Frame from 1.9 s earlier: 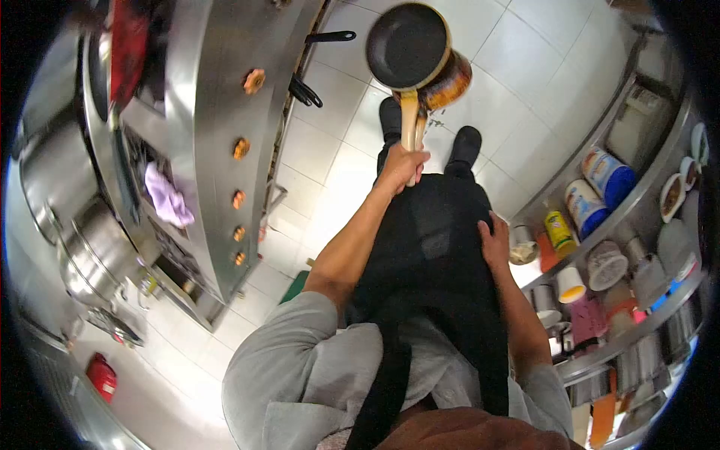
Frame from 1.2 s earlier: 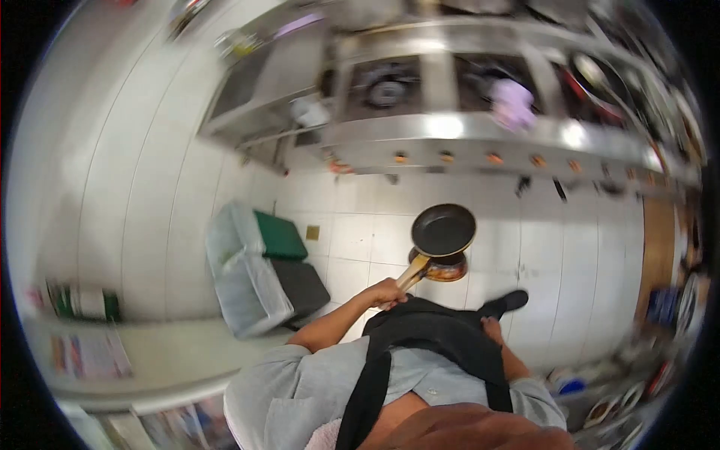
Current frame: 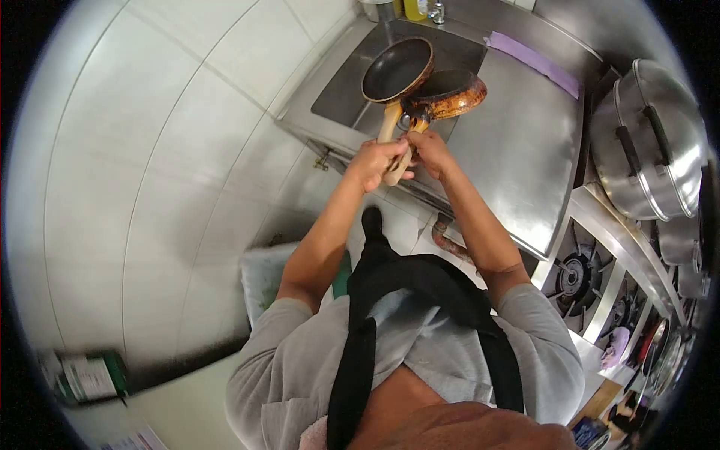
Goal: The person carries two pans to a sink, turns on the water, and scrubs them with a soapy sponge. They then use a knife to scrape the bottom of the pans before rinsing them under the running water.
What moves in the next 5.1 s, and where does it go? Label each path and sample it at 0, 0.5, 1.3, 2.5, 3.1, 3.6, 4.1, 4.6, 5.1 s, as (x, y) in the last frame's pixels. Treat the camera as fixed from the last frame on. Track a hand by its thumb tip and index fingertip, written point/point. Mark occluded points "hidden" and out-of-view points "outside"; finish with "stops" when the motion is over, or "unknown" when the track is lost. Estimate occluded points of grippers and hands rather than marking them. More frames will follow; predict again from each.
small black frying pan with wooden handle: (397, 72) (395, 82) (370, 42) stops
small black frying pan with wooden handle: (450, 94) (433, 94) (400, 56) (436, 110) (416, 78) (397, 70) (402, 66) (408, 67) (407, 71)
blue-green sponge: hidden hidden outside (388, 35) (409, 60) (421, 59) (414, 60) (424, 90) (409, 95)
left hand: (402, 142)/(409, 147) (386, 116)/(381, 122) outside (378, 26)/(392, 29) (410, 55)/(410, 56) (418, 59)/(418, 51) (412, 65)/(413, 56) (422, 88)/(421, 83) (408, 94)/(409, 88)
right hand: (405, 136)/(400, 139) (415, 127)/(421, 128) (400, 16)/(416, 3) (417, 136)/(428, 145) (399, 117)/(401, 122) (390, 111)/(395, 116) (396, 107)/(400, 111) (404, 107)/(407, 109) (403, 110)/(407, 114)

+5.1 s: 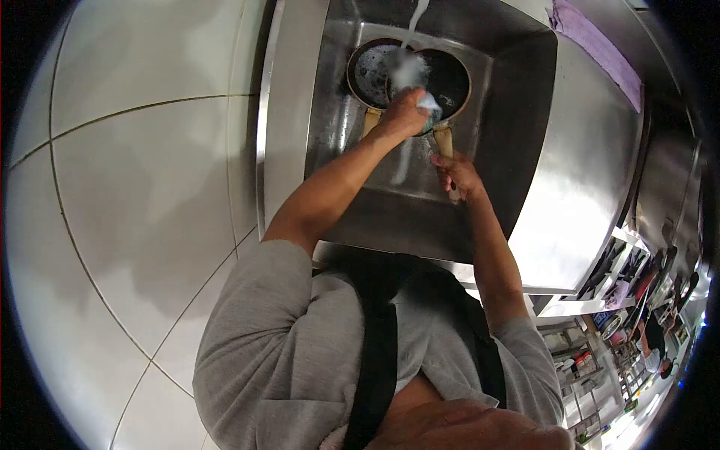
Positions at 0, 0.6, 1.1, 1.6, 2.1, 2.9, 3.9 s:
small black frying pan with wooden handle: (374, 74) (374, 74) (374, 74) (374, 74) (374, 74) (374, 74) (408, 85)
small black frying pan with wooden handle: (433, 89) (448, 83) (438, 80) (418, 81) (424, 77) (466, 76) (471, 79)
blue-green sponge: (428, 107) (442, 102) (424, 79) (455, 44) (484, 94) (435, 103) (387, 75)
left hand: (428, 108)/(423, 92) (431, 105)/(444, 92) (416, 90)/(424, 69) (457, 54)/(445, 28) (475, 97)/(491, 80) (432, 105)/(422, 86) (384, 78)/(374, 59)
right hand: (434, 156)/(443, 165) (446, 163)/(448, 167) (441, 167)/(445, 166) (428, 171)/(431, 173) (434, 167)/(437, 171) (453, 146)/(455, 148) (420, 164)/(427, 174)

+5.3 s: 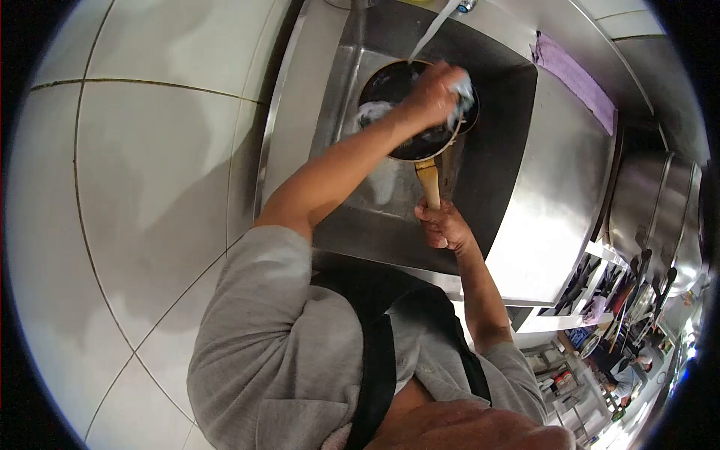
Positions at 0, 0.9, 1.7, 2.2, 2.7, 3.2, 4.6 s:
small black frying pan with wooden handle: (409, 112) (449, 105) (439, 105) (417, 114) (387, 118) (380, 127) (380, 127)
blue-green sponge: (461, 90) (446, 112) (418, 115) (399, 83) (427, 50) hidden outside
left hand: (454, 95)/(466, 78) (441, 119)/(444, 99) (417, 112)/(412, 97) (394, 86)/(394, 67) (421, 40)/(422, 32) outside (421, 47)/(431, 46)
right hand: (417, 209)/(422, 210) (435, 196)/(437, 199) (435, 179)/(443, 179) (439, 189)/(448, 184) (415, 180)/(424, 175) (415, 35)/(403, 34) (431, 67)/(431, 53)

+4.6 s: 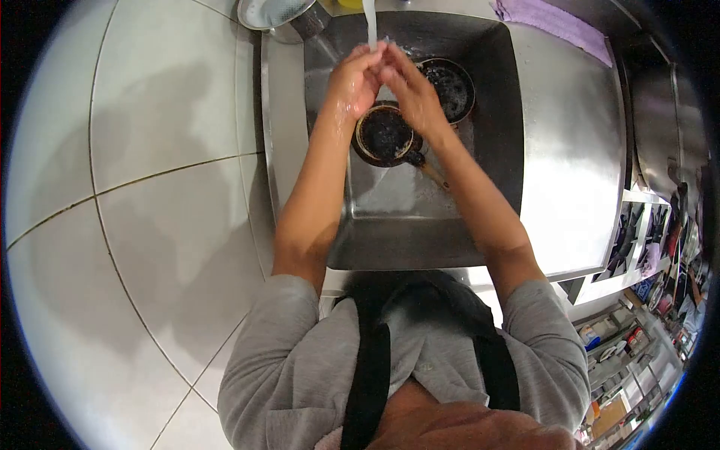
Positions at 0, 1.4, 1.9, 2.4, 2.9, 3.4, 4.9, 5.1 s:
left hand: (376, 53)/(386, 47) (430, 195)/(431, 169) (537, 360)/(539, 352) (568, 326)/(571, 322) (600, 410)/(600, 409) (582, 427)/(581, 426) (583, 418)/(583, 417) (593, 424)/(593, 423)
right hand: (388, 70)/(388, 54) (476, 338)/(483, 305) (545, 382)/(541, 372) (560, 378)/(557, 374) (530, 376)/(527, 373) (524, 392)/(522, 389) (527, 384)/(527, 383) (541, 387)/(540, 386)

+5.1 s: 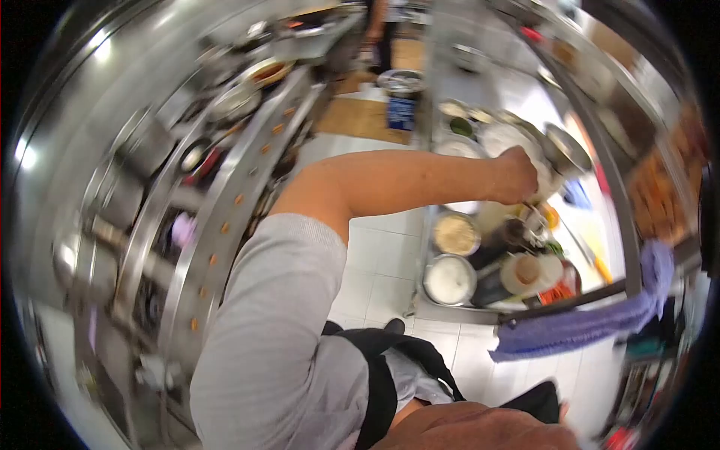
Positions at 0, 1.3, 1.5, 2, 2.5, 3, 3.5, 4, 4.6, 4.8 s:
small black frying pan with wooden handle: (125, 378) (125, 378) (125, 378) (131, 374) (116, 380) (112, 404) (115, 410) stops
small knife with dark handle: hidden outside outside (114, 432) (102, 403) (108, 394) stops
left hand: (512, 194)/(513, 189) outside outside (115, 434)/(117, 434) (104, 409)/(107, 408) (110, 399)/(110, 396) (113, 403)/(112, 399) stops
right hand: (432, 354)/(430, 355) (117, 403)/(121, 405) (114, 407)/(118, 409) (148, 386)/(150, 381) (128, 388)/(129, 390) (119, 407)/(119, 404) (117, 408)/(120, 405) (114, 406)/(116, 403) stops

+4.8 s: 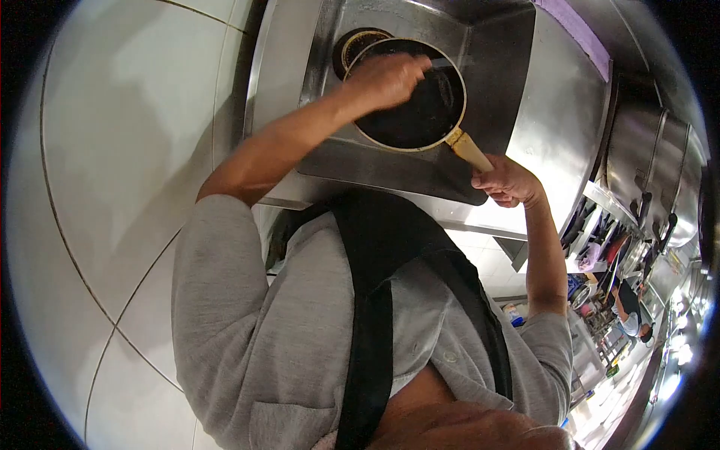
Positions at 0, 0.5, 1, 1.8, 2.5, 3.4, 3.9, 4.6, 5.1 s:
small black frying pan with wooden handle: (407, 96) (409, 93) (440, 54) (443, 57) (436, 62) (446, 83) stops
small knife with dark handle: (439, 63) (460, 82) (437, 111) (432, 107) (439, 117) (433, 104) (438, 114) (429, 106) (427, 99)
left hand: (422, 88)/(433, 77) (427, 93)/(431, 84) (428, 125)/(425, 118) (414, 116)/(419, 102) (415, 121)/(426, 111) (416, 114)/(425, 111) (422, 113)/(428, 108) (418, 112)/(426, 106) (416, 104)/(418, 100)
right hand: (472, 181)/(482, 178) (471, 175)/(476, 172) (436, 141)/(442, 146) (447, 140)/(449, 142) (442, 140)/(448, 143) (449, 120)/(440, 141) (449, 118)/(442, 142) (444, 119)/(436, 139) (444, 117)/(438, 140)

